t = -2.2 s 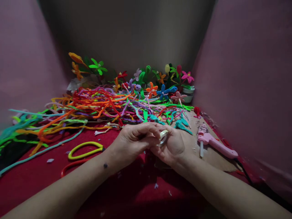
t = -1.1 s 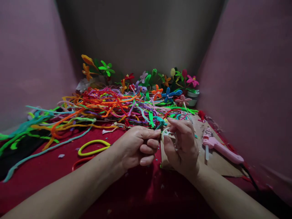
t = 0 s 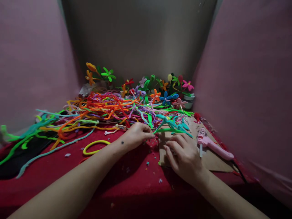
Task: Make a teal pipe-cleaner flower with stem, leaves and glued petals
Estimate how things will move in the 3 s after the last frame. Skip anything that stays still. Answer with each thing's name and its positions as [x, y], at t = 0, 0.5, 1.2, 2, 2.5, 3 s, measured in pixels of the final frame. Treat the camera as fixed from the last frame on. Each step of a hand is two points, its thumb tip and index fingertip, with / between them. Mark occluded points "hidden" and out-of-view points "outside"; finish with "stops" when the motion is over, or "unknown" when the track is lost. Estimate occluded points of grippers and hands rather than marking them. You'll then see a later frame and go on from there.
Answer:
teal flower with stem and green leaf: [163, 124] [155, 106] [145, 110] [149, 114] [162, 110] [164, 108]
left hand: [156, 135]/[152, 140] [154, 126]/[152, 127] [151, 122]/[147, 121] [150, 127]/[156, 122] [146, 122]/[148, 107] [132, 103]/[136, 109]
right hand: [167, 148]/[166, 150] [146, 131]/[145, 132] [147, 127]/[144, 131] [150, 126]/[152, 134] [158, 119]/[158, 124] [158, 119]/[158, 121]

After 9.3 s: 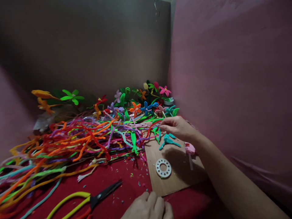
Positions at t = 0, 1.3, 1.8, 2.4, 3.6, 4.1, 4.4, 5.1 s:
teal pipe-cleaner petal: [157, 132] [156, 132] [156, 133] [156, 136] [144, 153] [146, 148] [147, 148] [138, 141]
pink hot glue gun: [190, 148] [190, 148] [190, 148] [190, 148] [190, 148] [191, 145] [192, 145] [179, 126]
left hand: [165, 205]/[167, 204] [154, 206]/[150, 172] outside/[155, 186] [91, 218]/[95, 209] [151, 154]/[146, 162] [151, 151]/[145, 155] [150, 149]/[146, 152] [141, 142]/[139, 146]
right hand: [160, 126]/[161, 132] [156, 129]/[155, 128] [157, 131]/[155, 128] [156, 133]/[157, 132] [141, 143]/[140, 145] [198, 144]/[191, 134] [198, 150]/[193, 136] [181, 127]/[172, 121]

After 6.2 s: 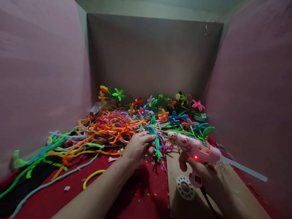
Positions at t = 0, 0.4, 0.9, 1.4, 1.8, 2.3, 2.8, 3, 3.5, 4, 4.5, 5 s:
teal pipe-cleaner petal: [154, 134] [156, 138] [158, 140] [159, 141] [159, 141] [158, 140] [159, 142] [159, 141] stops
pink hot glue gun: [196, 152] [194, 151] [192, 151] [189, 151] [190, 152] [189, 152] [189, 152] [188, 151] [189, 152] [187, 152] stops
left hand: [157, 136]/[153, 140] [160, 141]/[154, 144] [162, 144]/[156, 148] [163, 145]/[159, 148] [162, 145]/[157, 149] [161, 144]/[154, 147] [162, 146]/[156, 149] [162, 145]/[157, 148] [161, 145]/[157, 147] [162, 145]/[156, 147] [161, 144]/[155, 147] [161, 143]/[154, 146]
right hand: [184, 156]/[182, 162] [181, 159]/[184, 166] [179, 158]/[185, 169] [178, 159]/[174, 142] [179, 158]/[174, 141] unknown

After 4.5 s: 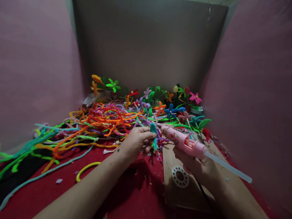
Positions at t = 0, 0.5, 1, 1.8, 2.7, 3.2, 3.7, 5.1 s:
right hand: [174, 149]/[167, 130] [174, 151]/[167, 132] [175, 149]/[168, 133] [176, 152]/[169, 135] [175, 153]/[167, 135] [175, 154]/[167, 137] unknown

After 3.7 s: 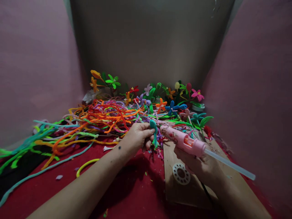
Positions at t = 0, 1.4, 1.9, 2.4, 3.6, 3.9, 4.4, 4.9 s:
left hand: [156, 131]/[153, 137] [155, 130]/[153, 134] [155, 129]/[153, 134] [154, 129]/[151, 133] [154, 128]/[151, 133] [154, 127]/[151, 132] stops

